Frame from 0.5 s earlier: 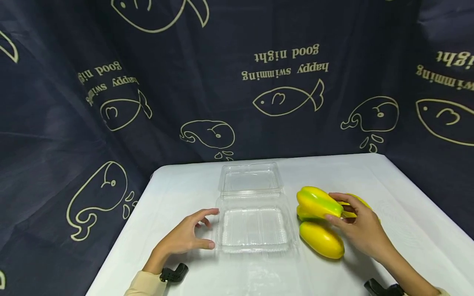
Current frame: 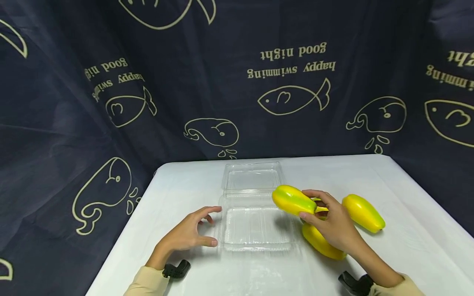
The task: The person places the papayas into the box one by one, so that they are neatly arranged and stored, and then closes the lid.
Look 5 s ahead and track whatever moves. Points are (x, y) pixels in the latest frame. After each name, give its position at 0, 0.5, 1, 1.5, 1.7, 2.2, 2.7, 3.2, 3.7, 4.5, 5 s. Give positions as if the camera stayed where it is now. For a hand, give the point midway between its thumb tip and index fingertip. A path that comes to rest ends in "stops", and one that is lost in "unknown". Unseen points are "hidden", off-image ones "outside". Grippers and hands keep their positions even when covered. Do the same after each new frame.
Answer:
yellow-green papaya: (294, 201) (270, 209) (251, 222) (243, 229) stops
right hand: (303, 204) (278, 212) (258, 223) (248, 229) (248, 230) (249, 230) (251, 227) (268, 217) (288, 218) (322, 227) (325, 237)

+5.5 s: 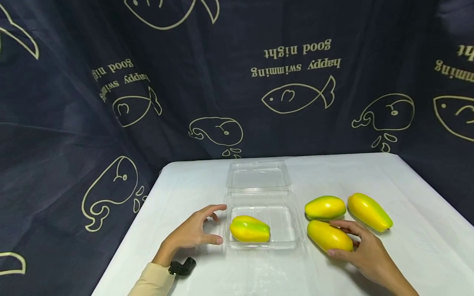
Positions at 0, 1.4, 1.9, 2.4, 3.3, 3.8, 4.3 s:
yellow papaya: (330, 238) (330, 234) (322, 220) (300, 208) (263, 198) (252, 206) (247, 209)
right hand: (330, 238) (332, 236) (324, 223) (302, 211) (267, 199) (257, 207) (252, 209)

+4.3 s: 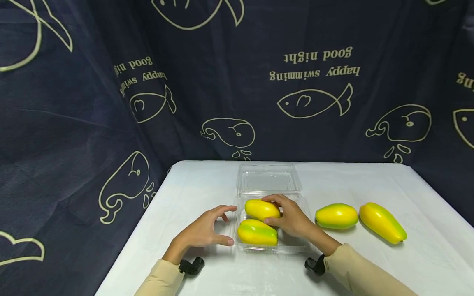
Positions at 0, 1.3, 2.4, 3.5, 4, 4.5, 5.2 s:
right hand: (264, 211) (267, 211) (319, 195) (338, 208) (335, 212) (331, 214) (332, 214)

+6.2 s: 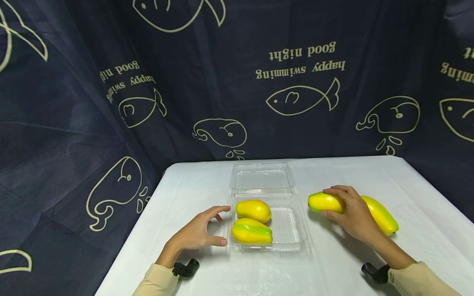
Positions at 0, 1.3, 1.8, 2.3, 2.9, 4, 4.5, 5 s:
yellow-green papaya: (327, 203) (295, 193) (282, 197) (277, 201) (278, 203) stops
right hand: (325, 203) (294, 194) (281, 198) (276, 201) (277, 203) (279, 204) (292, 197) (306, 192)

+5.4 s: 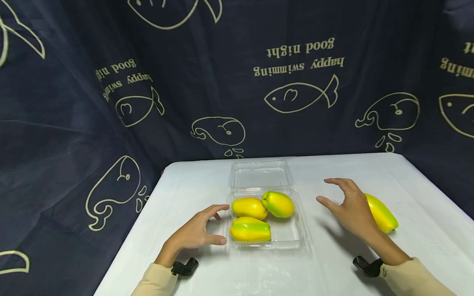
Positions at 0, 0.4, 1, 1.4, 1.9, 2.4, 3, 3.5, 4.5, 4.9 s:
yellow-green papaya: (381, 213) (381, 213) (381, 213) (372, 208) (371, 208) (371, 208) (372, 205) (367, 200) (349, 188) (338, 186)
right hand: (323, 191) (338, 194) (361, 198) (365, 200) (365, 202) (364, 203) (365, 201) (361, 197) (345, 183) (332, 182)

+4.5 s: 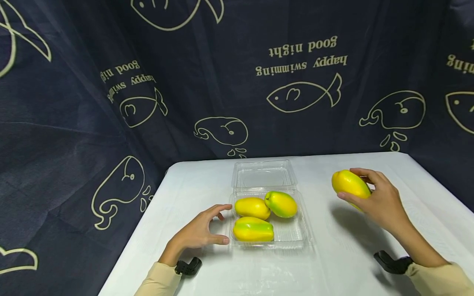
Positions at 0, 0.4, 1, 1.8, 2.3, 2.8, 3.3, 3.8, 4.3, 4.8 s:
yellow-green papaya: (352, 187) (340, 186) (320, 194) (297, 213) (288, 219) (283, 221) (283, 223) stops
right hand: (348, 183) (335, 182) (315, 191) (291, 211) (282, 218) (278, 222) (279, 226) (281, 226) (282, 220) (291, 198)

